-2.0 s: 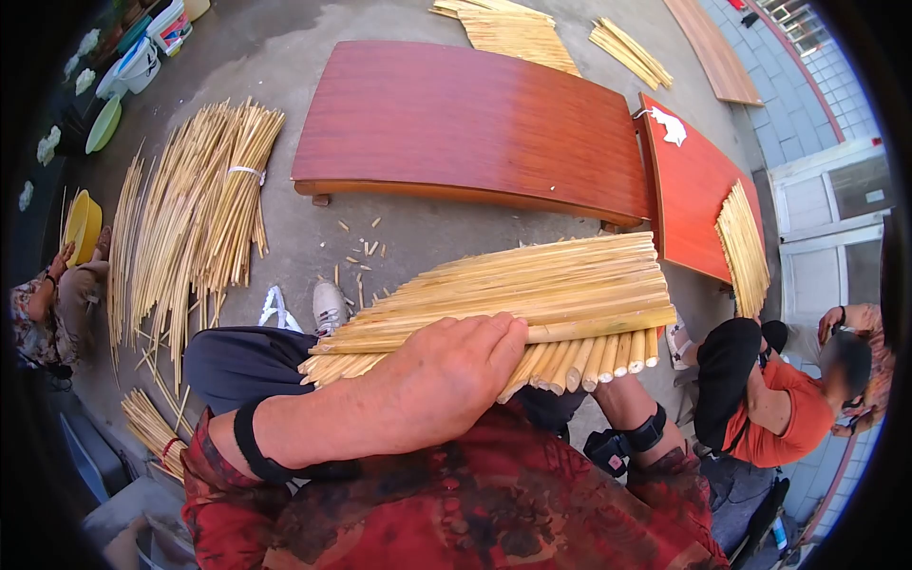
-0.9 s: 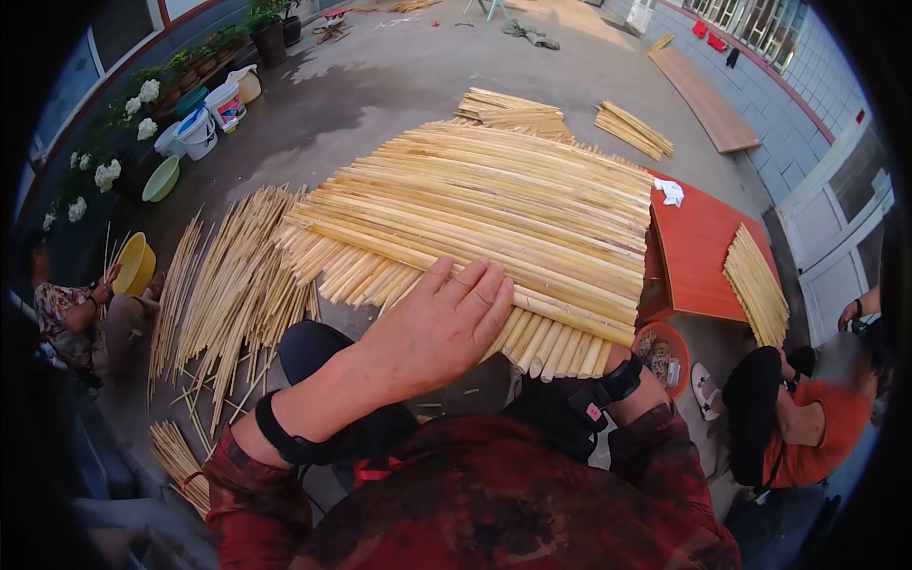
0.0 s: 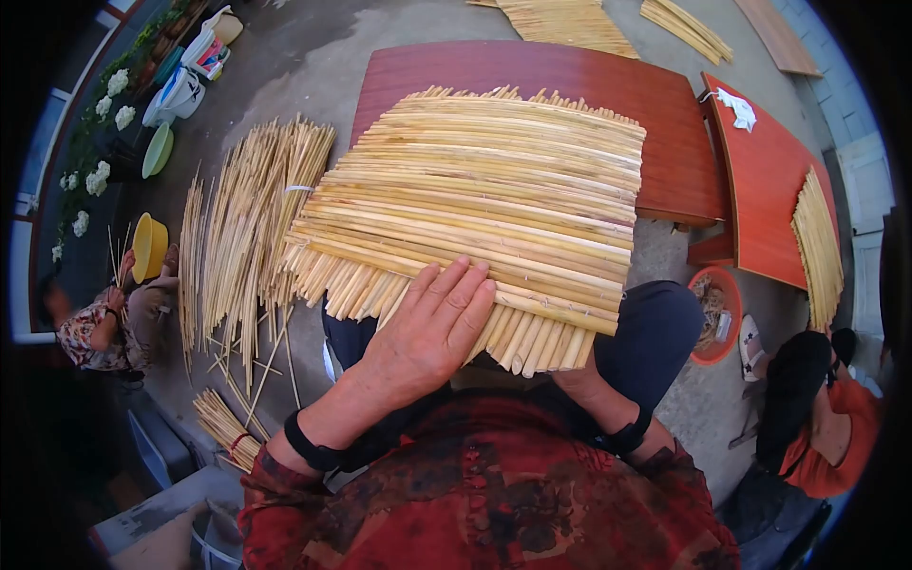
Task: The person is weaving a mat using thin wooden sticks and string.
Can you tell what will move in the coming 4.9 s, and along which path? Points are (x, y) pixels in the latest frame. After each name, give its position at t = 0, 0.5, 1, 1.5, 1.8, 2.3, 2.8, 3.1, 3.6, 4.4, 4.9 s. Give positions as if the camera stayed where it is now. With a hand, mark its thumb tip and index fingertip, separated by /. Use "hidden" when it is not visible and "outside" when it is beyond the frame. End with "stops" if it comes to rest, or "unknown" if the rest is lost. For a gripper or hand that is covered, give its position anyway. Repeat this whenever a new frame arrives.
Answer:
woven stick mat: (470, 221) (472, 220) (468, 218) (467, 215) (467, 214) (465, 210) (463, 205) (478, 207) (439, 198) (445, 197) (434, 193)
red-handled pliers: hidden hidden hidden hidden hidden hidden hidden (670, 363) (628, 337) (651, 321) (681, 329)
left hand: (463, 328)/(489, 284) (464, 333)/(489, 287) (458, 330)/(488, 288) (452, 328)/(483, 286) (453, 329)/(481, 283) (453, 323)/(480, 278) (455, 320)/(482, 277) (441, 309)/(474, 274) (403, 302)/(433, 272) (413, 305)/(435, 262) (413, 334)/(427, 302)
right hand: (555, 318)/(544, 287) (544, 321)/(533, 283) (545, 320)/(532, 288) (522, 326)/(524, 294) (518, 323)/(516, 295) (515, 316)/(517, 282) (537, 296)/(518, 268) (542, 307)/(529, 288) (637, 351)/(644, 342) (654, 328)/(657, 328) (680, 359)/(676, 335)

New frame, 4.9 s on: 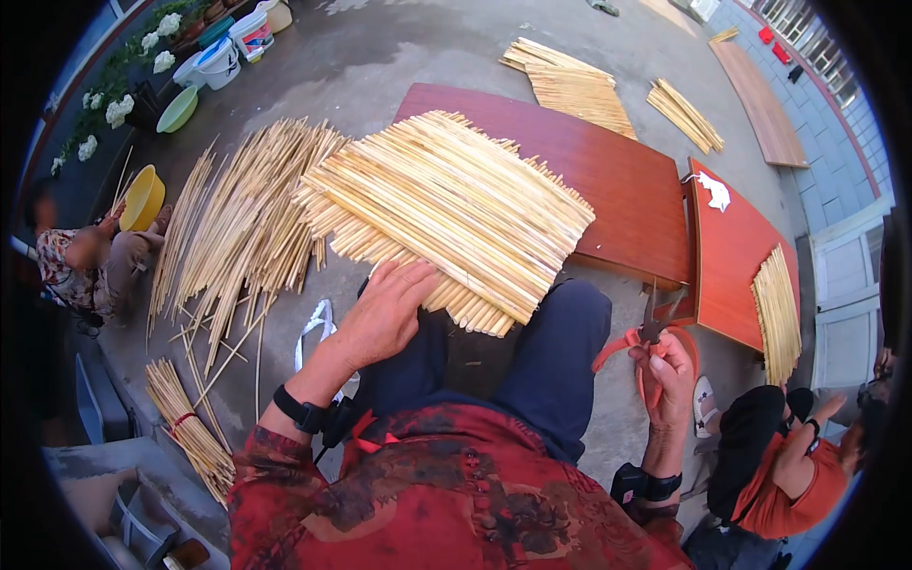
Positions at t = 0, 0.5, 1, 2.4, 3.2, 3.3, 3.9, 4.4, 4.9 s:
red-handled pliers: (648, 333) (525, 359) (518, 355) (512, 321) (513, 311) (513, 311) (504, 309) (499, 302) (494, 304)
left hand: (418, 316)/(440, 286) (503, 380)/(517, 355) (502, 361)/(516, 357) (509, 325)/(530, 335) (522, 330)/(534, 344) (520, 325)/(531, 342) (518, 325)/(524, 346) (507, 319)/(522, 335) (507, 348)/(527, 350)
right hand: (648, 356)/(644, 338) (531, 390)/(523, 369) (528, 389)/(520, 362) (513, 348)/(526, 311) (530, 309)/(531, 302) (530, 307)/(533, 301) (520, 310)/(524, 300) (514, 315)/(520, 291) (503, 332)/(511, 291)

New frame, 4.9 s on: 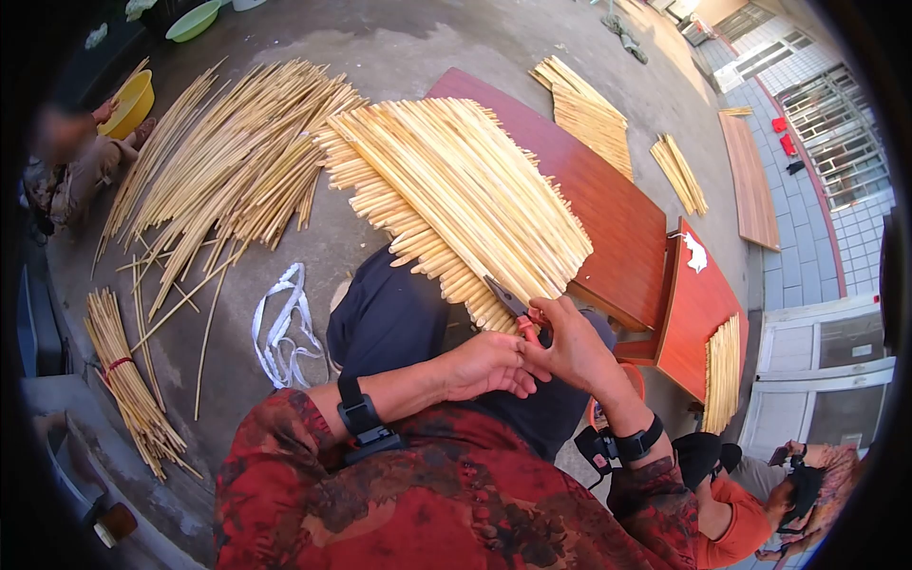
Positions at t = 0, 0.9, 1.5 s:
left hand: (525, 360)/(542, 365) (450, 274)/(473, 251) (445, 272)/(469, 248)
right hand: (524, 343)/(535, 305) (521, 332)/(527, 313) (519, 325)/(525, 304)

